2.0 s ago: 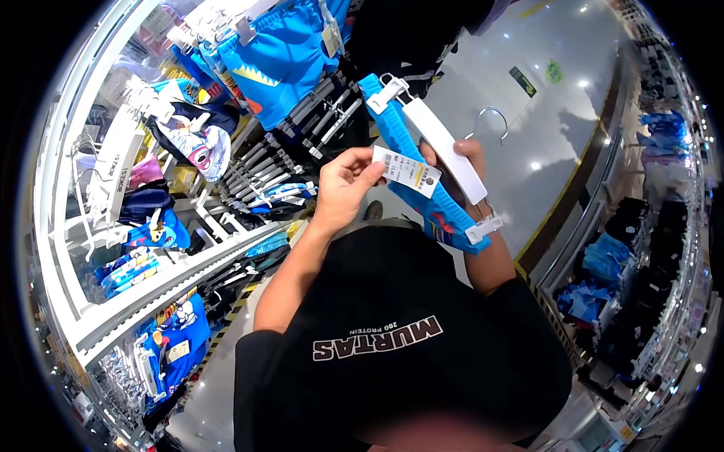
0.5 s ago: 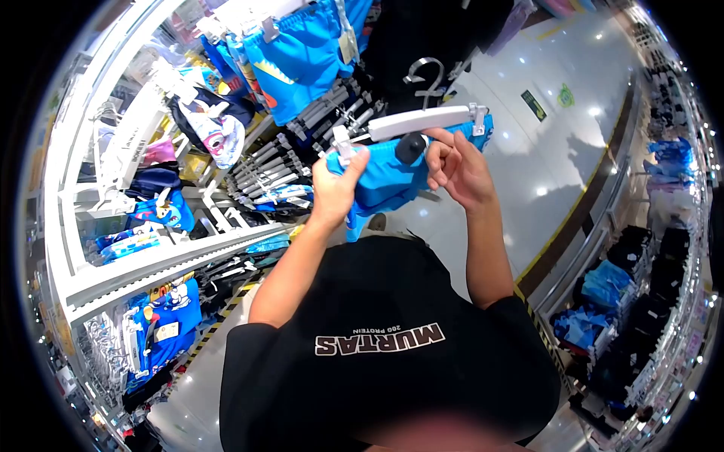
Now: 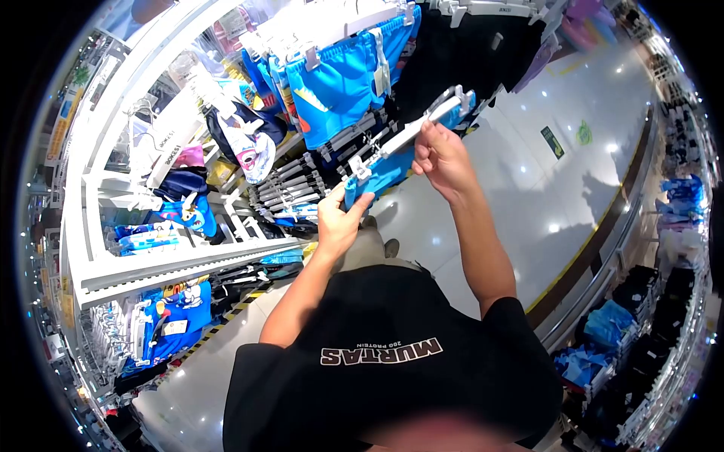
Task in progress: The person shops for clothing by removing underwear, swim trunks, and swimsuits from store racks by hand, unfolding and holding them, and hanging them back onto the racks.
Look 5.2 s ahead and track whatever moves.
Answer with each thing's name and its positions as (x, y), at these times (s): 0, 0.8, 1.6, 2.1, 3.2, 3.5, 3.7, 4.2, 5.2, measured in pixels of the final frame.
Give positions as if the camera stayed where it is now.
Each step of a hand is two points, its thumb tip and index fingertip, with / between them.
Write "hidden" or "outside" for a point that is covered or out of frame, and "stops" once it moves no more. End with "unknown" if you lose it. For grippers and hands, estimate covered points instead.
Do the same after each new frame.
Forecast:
light blue shark swim trunks on hanger: (390, 166) (344, 67) (363, 86) stops
black swim trunks on hanger: (475, 54) (475, 54) (477, 54) (495, 72) (517, 146) (519, 156) (527, 153) (520, 137) (507, 129)
left hand: (371, 193)/(366, 194) (331, 110)/(331, 111) (363, 143)/(357, 143) (463, 120)/(438, 92) (512, 158)/(507, 157) (509, 170)/(504, 165) (506, 166)/(504, 153) (480, 120)/(474, 126) (475, 134)/(469, 134)
right hand: (426, 122)/(420, 133) (364, 27)/(357, 42) (498, 4)/(490, 14) (552, 20)/(544, 29) (560, 115)/(551, 124) (564, 121)/(556, 128) (574, 127)/(568, 137) (601, 134)/(592, 143) (591, 132)/(576, 143)

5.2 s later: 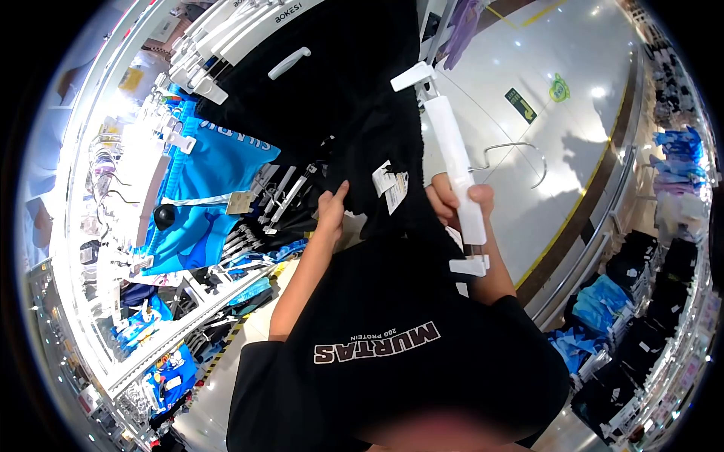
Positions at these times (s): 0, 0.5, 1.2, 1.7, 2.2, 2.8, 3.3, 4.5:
light blue shark swim trunks on hanger: (204, 192) (204, 192) (204, 192) (204, 192) (204, 192) (204, 192) (181, 217) (242, 325)
black swim trunks on hanger: (390, 164) (397, 197) (329, 95) stops
left hand: (348, 183)/(348, 179) (379, 177)/(384, 181) (306, 258)/(308, 261) (308, 273)/(311, 275) (303, 266)/(305, 267) (296, 295)/(300, 297) (295, 328)/(301, 331) (228, 322)/(228, 309)
right hand: (478, 188)/(454, 205) (389, 200)/(388, 203) (312, 0)/(288, 34) (277, 61)/(277, 75) (429, 238)/(432, 240) (261, 210)/(263, 210) (144, 193)/(149, 199) (189, 314)/(200, 328)

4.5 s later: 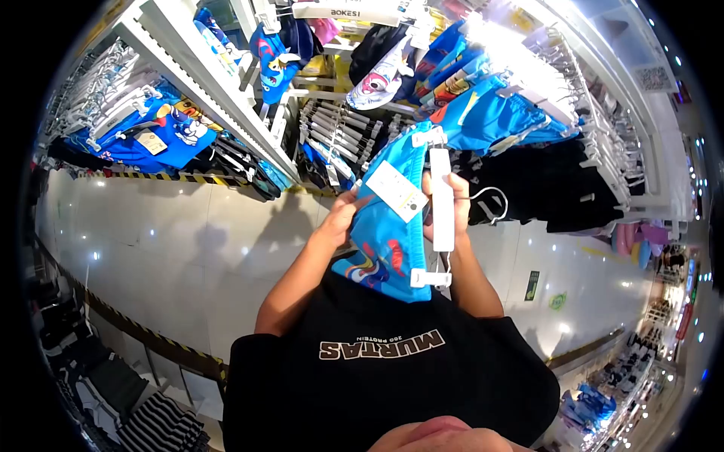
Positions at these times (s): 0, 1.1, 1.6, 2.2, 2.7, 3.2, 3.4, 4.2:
light blue shark swim trunks on hanger: (390, 220) (367, 221) (372, 197) (405, 198) (528, 157) (490, 130) (499, 149) (499, 149)
left hand: (370, 199)/(377, 190) (363, 227)/(373, 209) (363, 224)/(363, 217) (369, 217)/(371, 215) (374, 228)/(377, 216) (356, 218)/(360, 215) (350, 217)/(354, 214) (327, 220)/(333, 216)
right hand: (453, 172)/(430, 187) (429, 157)/(404, 162) (443, 148)/(419, 153) (469, 157)/(450, 161) (588, 164)/(569, 157) (558, 133)/(543, 127) (520, 136)/(515, 131) (365, 9)/(351, 18)

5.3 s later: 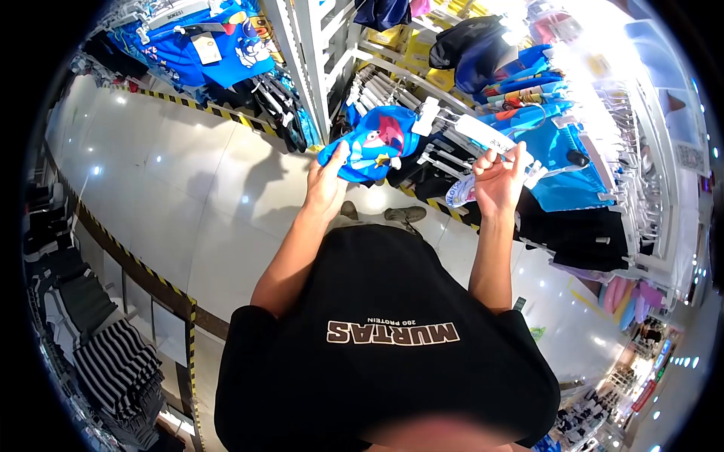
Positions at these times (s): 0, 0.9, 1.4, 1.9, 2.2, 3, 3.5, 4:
hanger with blue and white cartoon swim caps: (447, 145) (459, 204) (466, 207) (460, 198) (466, 169) (409, 41) (395, 25) (395, 25)
left hand: (341, 145)/(356, 140) (356, 156)/(357, 151) (401, 158)/(414, 142) (388, 158)/(393, 138) (373, 155)/(374, 148) (317, 433)/(329, 447) (283, 340)/(282, 353) (254, 137)/(263, 145)
right hand: (525, 147)/(506, 150) (515, 161)/(486, 171) (510, 172)/(491, 198) (503, 161)/(483, 188) (500, 109)/(476, 132) (477, 8)/(455, 10) (464, 9)/(435, 9) (264, 70)/(260, 69)

